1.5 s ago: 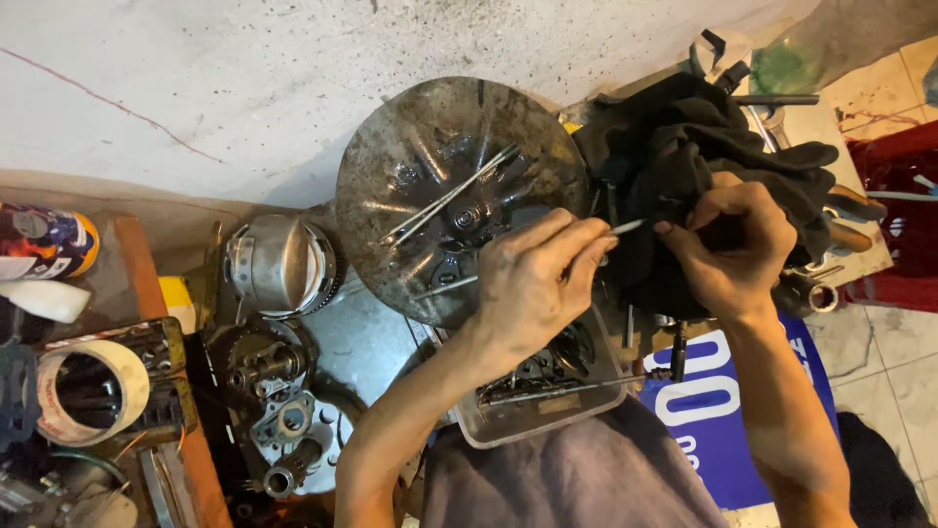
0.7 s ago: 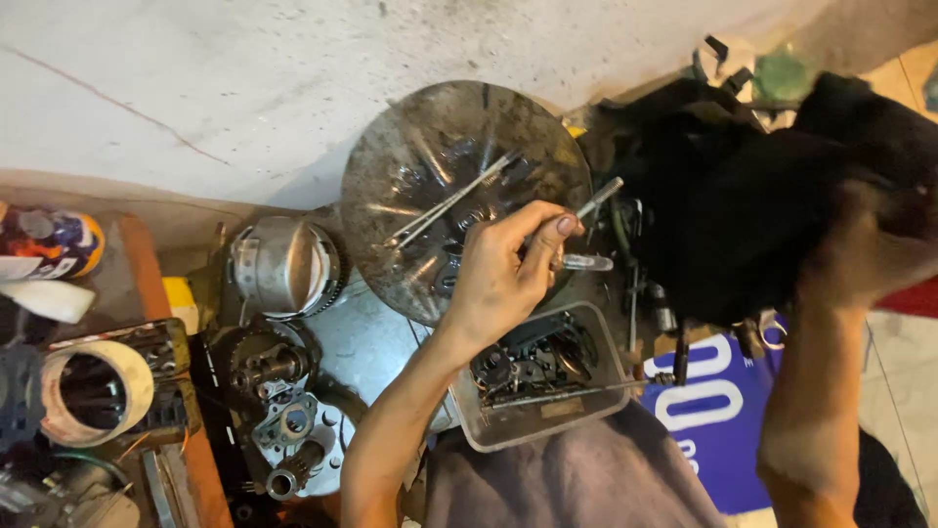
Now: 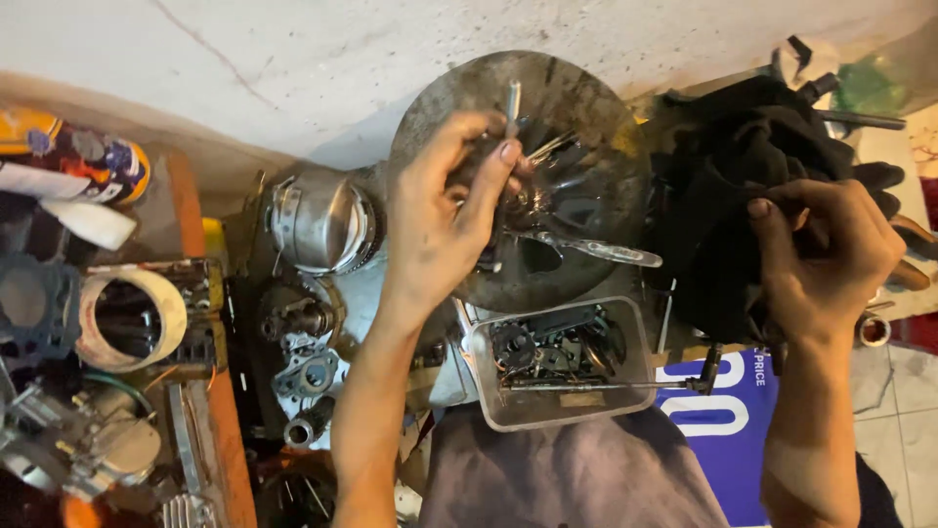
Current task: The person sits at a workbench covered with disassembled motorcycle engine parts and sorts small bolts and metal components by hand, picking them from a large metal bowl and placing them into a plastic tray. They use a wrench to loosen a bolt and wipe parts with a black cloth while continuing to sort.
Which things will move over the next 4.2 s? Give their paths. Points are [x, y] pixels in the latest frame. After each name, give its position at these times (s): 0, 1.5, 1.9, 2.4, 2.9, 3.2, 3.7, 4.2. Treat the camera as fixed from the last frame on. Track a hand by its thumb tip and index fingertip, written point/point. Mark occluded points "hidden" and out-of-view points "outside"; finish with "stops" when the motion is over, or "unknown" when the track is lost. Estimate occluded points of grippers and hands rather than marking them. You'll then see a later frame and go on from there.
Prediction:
black cloth: [733, 205] [747, 199] [748, 206] [741, 212] [719, 244] [751, 241] [766, 261] [716, 244]
long plain metal stud: [507, 154] hidden [590, 204] [599, 200] [611, 191] [579, 199] [593, 264] [611, 215]
left hand: [509, 148]/[507, 133] [630, 170]/[605, 200] [556, 135]/[553, 169] [551, 124]/[546, 165] [506, 134]/[508, 158] [470, 127]/[467, 181] [501, 183]/[495, 213] [562, 176]/[552, 196]
right hand: [765, 208]/[780, 209] [624, 220]/[632, 186] [631, 269]/[638, 247] [633, 254]/[638, 229] [720, 228]/[722, 236] [719, 253]/[715, 242] [887, 184]/[879, 194] [651, 259]/[654, 245]

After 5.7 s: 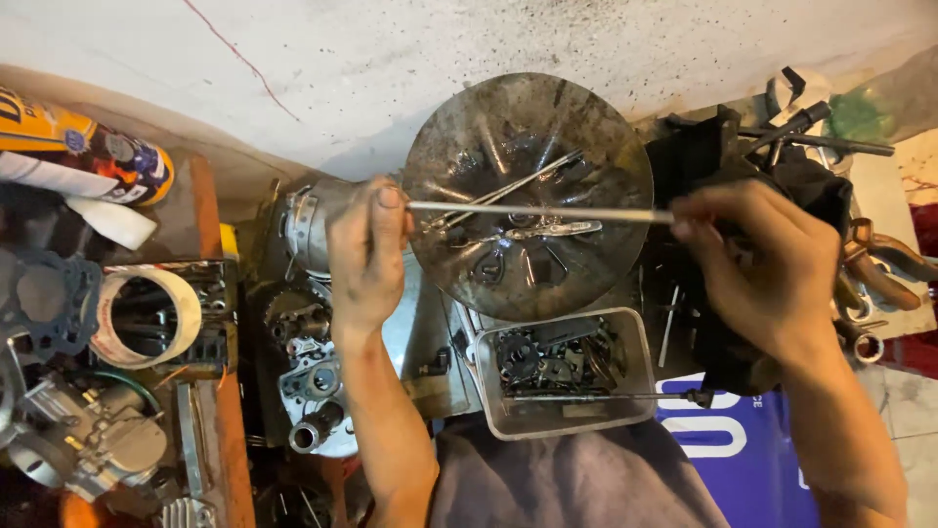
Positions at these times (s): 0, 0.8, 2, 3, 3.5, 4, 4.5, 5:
long plain metal stud: [539, 211] [551, 202] [507, 223] stops
long metal stud with nuts on its end: [604, 397] [604, 397] [604, 397] [560, 291] [466, 279] [618, 338] [569, 328] [577, 363]
left hand: [395, 194]/[410, 223] [433, 213]/[435, 194] [498, 190]/[509, 150] [519, 299]/[512, 252] [428, 276]/[418, 256] [468, 360]/[473, 340] [559, 344]/[564, 297] [564, 364]/[558, 361]
right hand: [686, 226]/[688, 212] [651, 181]/[641, 164] [795, 289]/[786, 273] [645, 337]/[640, 326] [577, 334]/[588, 296] [738, 294]/[722, 292] [597, 334]/[570, 323] [592, 373]/[581, 360]

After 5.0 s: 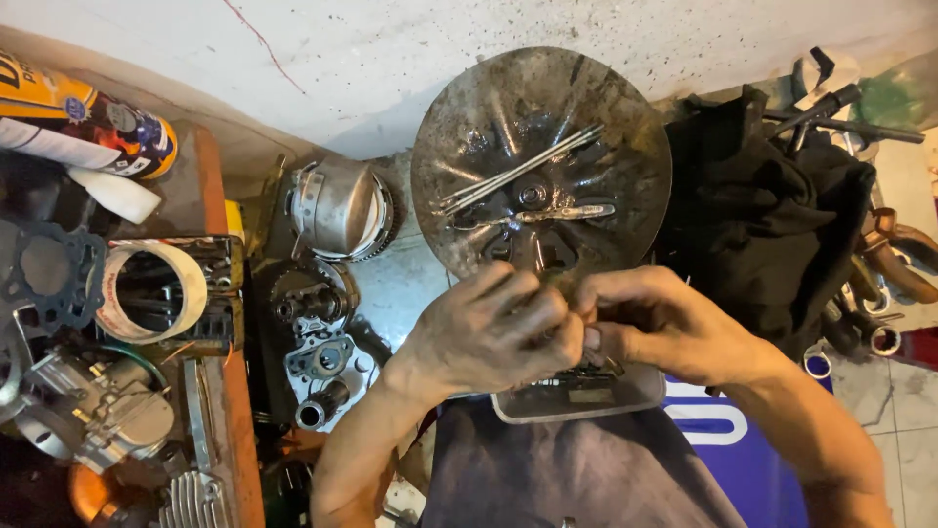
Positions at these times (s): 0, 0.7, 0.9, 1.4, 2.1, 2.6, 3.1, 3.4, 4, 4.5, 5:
long metal stud with nuts on its end: [580, 326] [547, 305] [612, 251] [664, 226] [497, 278] [460, 289] [381, 314] [347, 336] [368, 340] [379, 333] [397, 304]
large silver combination wrench: hidden hidden hidden hidden hidden hidden [459, 295] hidden hidden hidden [483, 315]
left hand: [568, 326]/[562, 322] [512, 278]/[496, 271] [533, 271]/[537, 248] [568, 335]/[573, 316] [506, 280]/[514, 257] [455, 293]/[455, 268] [399, 307]/[370, 286] [359, 333]/[347, 301] [330, 308]/[333, 259] [361, 308]/[357, 257] [392, 290]/[394, 255]
right hand: [595, 336]/[585, 323] [572, 314]/[566, 291] [632, 242]/[618, 232] [760, 143]/[755, 149] [677, 258]/[673, 244] [637, 299]/[629, 282] [578, 351]/[548, 326] [502, 329]/[468, 308] [452, 313]/[436, 287] [434, 329]/[395, 322] [537, 283]/[522, 275]

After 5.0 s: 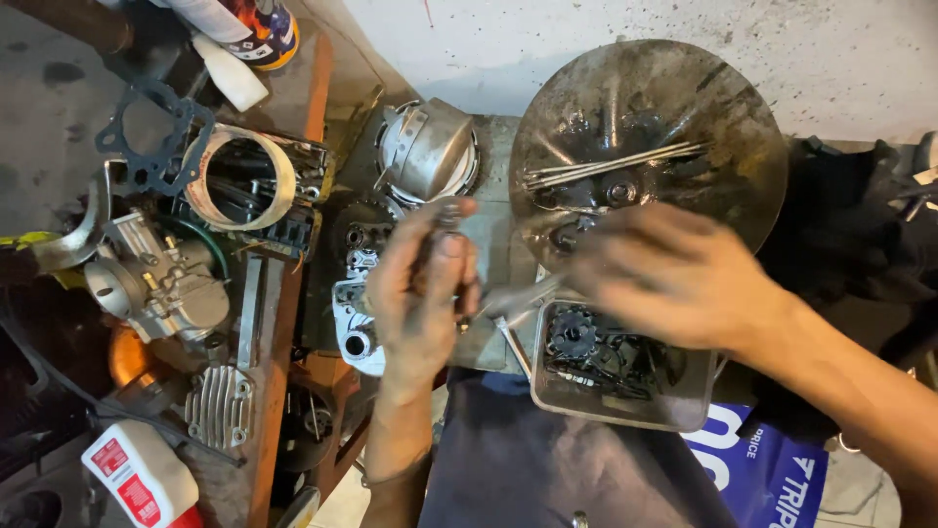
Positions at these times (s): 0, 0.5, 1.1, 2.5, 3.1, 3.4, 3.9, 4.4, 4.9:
long metal stud with nuts on its end: [453, 257] [614, 274] [627, 303] [571, 256] [626, 278] [628, 303] [625, 281] [576, 251] [603, 225]
large silver combination wrench: [535, 292] [727, 326] [773, 395] [758, 259] [740, 377] [689, 420] [703, 409] [656, 386] [723, 342]
left hand: [453, 241]/[464, 208] [615, 287]/[632, 248] [619, 312]/[636, 287] [573, 260]/[599, 240] [614, 291]/[635, 277] [621, 311]/[646, 307] [617, 295]/[628, 284] [581, 264]/[607, 257] [583, 255]/[620, 223]
right hand: [598, 277]/[586, 264] [771, 342]/[758, 330] [736, 411]/[750, 410] [732, 251]/[758, 236] [743, 367]/[761, 351] [677, 411]/[695, 421] [672, 403]/[700, 401] [623, 391]/[634, 366] [702, 359]/[691, 305]

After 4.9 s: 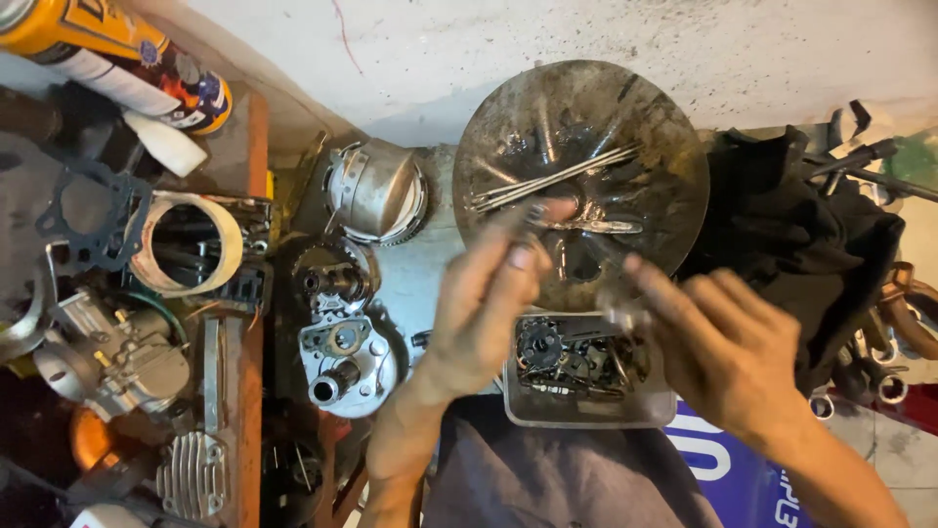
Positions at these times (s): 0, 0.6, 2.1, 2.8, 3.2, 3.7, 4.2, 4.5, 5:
long metal stud with nuts on its end: [532, 223] [597, 275] [596, 267] [402, 313] [387, 328] [408, 336] [414, 346] [406, 350] [407, 362]
large silver combination wrench: [660, 315] [727, 297] [674, 268] [547, 237] [511, 225] [534, 226] [529, 232] [514, 228] [514, 240]
left hand: [517, 255]/[548, 219] [585, 288]/[605, 294] [622, 293]/[609, 254] [460, 317]/[437, 283] [433, 320]/[404, 288] [418, 314]/[411, 278] [407, 325]/[411, 282] [395, 325]/[397, 280] [377, 351]/[382, 291]
right hand: [648, 334]/[628, 285] [674, 318]/[634, 251] [633, 290]/[618, 247] [662, 254]/[658, 232] [519, 321]/[513, 317] [491, 322]/[496, 320] [473, 342]/[473, 337] [489, 339]/[483, 333] [496, 339]/[497, 334]

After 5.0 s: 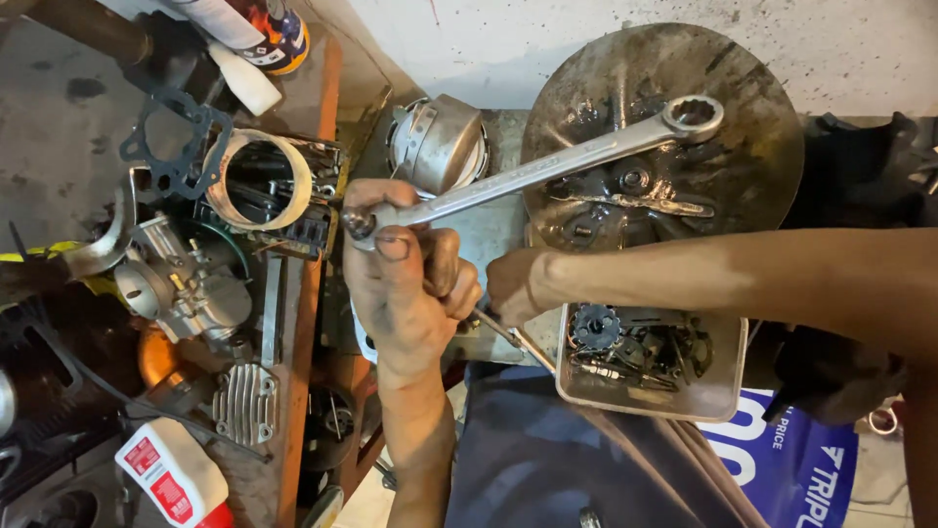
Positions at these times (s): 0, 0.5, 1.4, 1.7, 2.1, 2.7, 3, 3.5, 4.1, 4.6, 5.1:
long metal stud with nuts on its end: [418, 267] [393, 277] [722, 332] [724, 333] [726, 276] [730, 260] [737, 262] [736, 261] [697, 263] [728, 256] [711, 277]
large silver combination wrench: [535, 172] [567, 239] [779, 363] [795, 381] [796, 338] [804, 285] [805, 283] [802, 286] [794, 262] [821, 227] [800, 223]
second silver combination wrench: hidden hidden [862, 288] [847, 303] [846, 274] [811, 243] [809, 245] [802, 252] [861, 238] [804, 295] [823, 310]
left hand: [390, 241]/[409, 205] [426, 298]/[431, 250] [725, 380]/[732, 342] [741, 372]/[752, 303] [762, 318]/[755, 259] [766, 295]/[754, 237] [774, 300]/[762, 243] [773, 298]/[751, 246] [754, 291]/[745, 252] [749, 289]/[749, 237] [751, 293]/[735, 241]
right hand: [522, 307]/[524, 304] [494, 269]/[480, 256] [785, 361]/[734, 270] [782, 363]/[749, 277] [777, 373]/[785, 223] [819, 278]/[827, 212] [821, 280]/[828, 219] [823, 268]/[832, 230] [864, 279]/[866, 194] [828, 351]/[815, 260] [799, 326]/[804, 194]

